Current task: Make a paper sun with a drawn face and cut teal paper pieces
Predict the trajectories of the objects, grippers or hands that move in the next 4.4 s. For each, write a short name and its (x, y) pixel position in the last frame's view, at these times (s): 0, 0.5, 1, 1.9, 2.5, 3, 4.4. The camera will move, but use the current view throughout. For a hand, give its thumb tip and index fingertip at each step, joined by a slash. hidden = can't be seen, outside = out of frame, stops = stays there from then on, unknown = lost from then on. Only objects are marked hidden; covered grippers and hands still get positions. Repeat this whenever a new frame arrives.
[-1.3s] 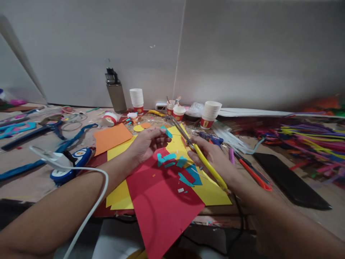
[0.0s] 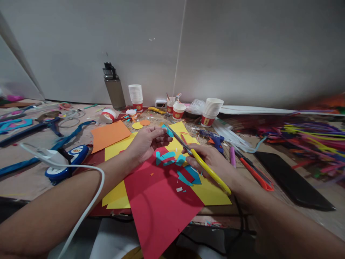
right hand: (187, 159)/(188, 163) (185, 159)/(183, 159) (185, 160)/(183, 158) (188, 161)/(188, 165) (189, 161)/(191, 168) (188, 157)/(189, 161) (188, 153)/(191, 158)

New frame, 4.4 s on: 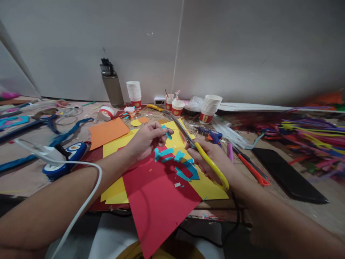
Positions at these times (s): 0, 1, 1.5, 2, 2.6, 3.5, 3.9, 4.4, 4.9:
yellow-handled scissors: (196, 146) (192, 148) (191, 148) (191, 149) (191, 149) (192, 151) (193, 152) (198, 144) (201, 141)
small teal paper piece: (167, 132) (167, 128) (168, 127) (167, 127) (167, 126) (167, 128) (167, 129) (165, 133) (175, 144)
left hand: (168, 130)/(160, 131) (165, 127)/(163, 128) (166, 126)/(166, 128) (164, 126)/(165, 127) (164, 125)/(165, 127) (165, 127)/(166, 128) (165, 127)/(165, 129) (167, 131)/(159, 132) (178, 144)/(173, 140)
right hand: (187, 149)/(189, 153) (181, 154)/(189, 156) (181, 154)/(187, 159) (182, 155)/(187, 159) (183, 155)/(188, 159) (181, 158)/(192, 163) (181, 158)/(195, 164) (188, 148)/(197, 155) (191, 145)/(195, 150)

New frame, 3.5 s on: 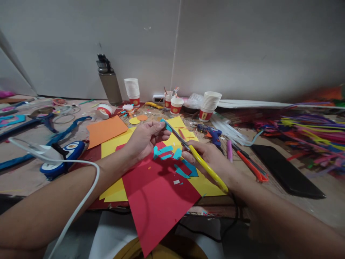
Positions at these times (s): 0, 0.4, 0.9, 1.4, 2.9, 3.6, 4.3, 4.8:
yellow-handled scissors: (191, 148) (192, 150) (197, 141) (200, 138) stops
small teal paper piece: (165, 125) (166, 126) (164, 131) (174, 142) hidden hidden hidden hidden
left hand: (163, 124)/(164, 126) (164, 125)/(164, 127) (165, 128)/(158, 130) (177, 142)/(172, 138) (175, 144)/(172, 151) (165, 152)/(166, 153) (153, 152)/(154, 149) (155, 152)/(157, 150)
right hand: (180, 155)/(191, 160) (180, 156)/(194, 161) (187, 145)/(196, 153) (190, 142)/(194, 148) (190, 142)/(193, 148) (190, 140)/(191, 145) (189, 143)/(191, 146) (189, 142)/(193, 148)

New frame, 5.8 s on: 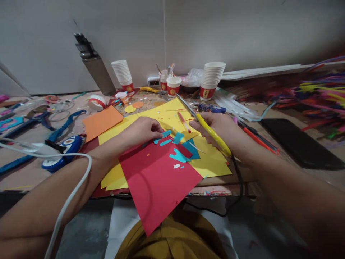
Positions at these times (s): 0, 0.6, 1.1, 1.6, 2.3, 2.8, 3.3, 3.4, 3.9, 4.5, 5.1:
left hand: (162, 136)/(162, 135) (161, 131)/(160, 131) (171, 142)/(171, 143) (161, 128)/(161, 128) (151, 143)/(145, 144) (152, 141)/(151, 138) (178, 145)/(171, 148) (171, 138)/(166, 141) (166, 144)/(164, 146) (168, 128)/(167, 124) (181, 155)/(180, 154)

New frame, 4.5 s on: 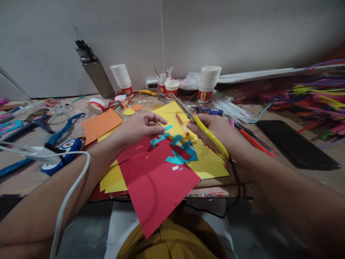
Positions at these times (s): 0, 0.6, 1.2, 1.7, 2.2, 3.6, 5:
left hand: (166, 130)/(166, 126) (179, 157)/(179, 156) (162, 140)/(159, 137) (158, 136)/(155, 138) (157, 133)/(152, 136) (156, 140)/(155, 139) (159, 133)/(159, 132)

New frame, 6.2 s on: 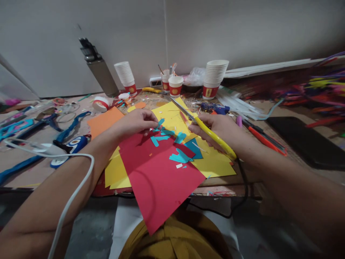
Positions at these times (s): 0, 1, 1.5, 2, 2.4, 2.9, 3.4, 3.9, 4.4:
yellow-handled scissors: (197, 120) (193, 129) (211, 109) (198, 116) (202, 112) (208, 110) (206, 111) (205, 112) (200, 119)
teal paper strip: (160, 123) (159, 114) (166, 116) (179, 128) (181, 124) (163, 113) (161, 115) (160, 115) (159, 111)
left hand: (159, 126)/(157, 126) (160, 112)/(157, 116) (166, 114)/(160, 120) (179, 122)/(175, 134) (184, 127)/(181, 130) (166, 114)/(164, 118) (164, 116)/(160, 118) (163, 115)/(159, 117) (161, 111)/(159, 113)
right hand: (188, 127)/(196, 132) (185, 138)/(189, 137) (195, 117)/(194, 112) (184, 128)/(184, 117) (187, 126)/(187, 116) (194, 113)/(197, 123) (192, 114)/(199, 123) (193, 116)/(196, 124) (190, 126)/(193, 128)

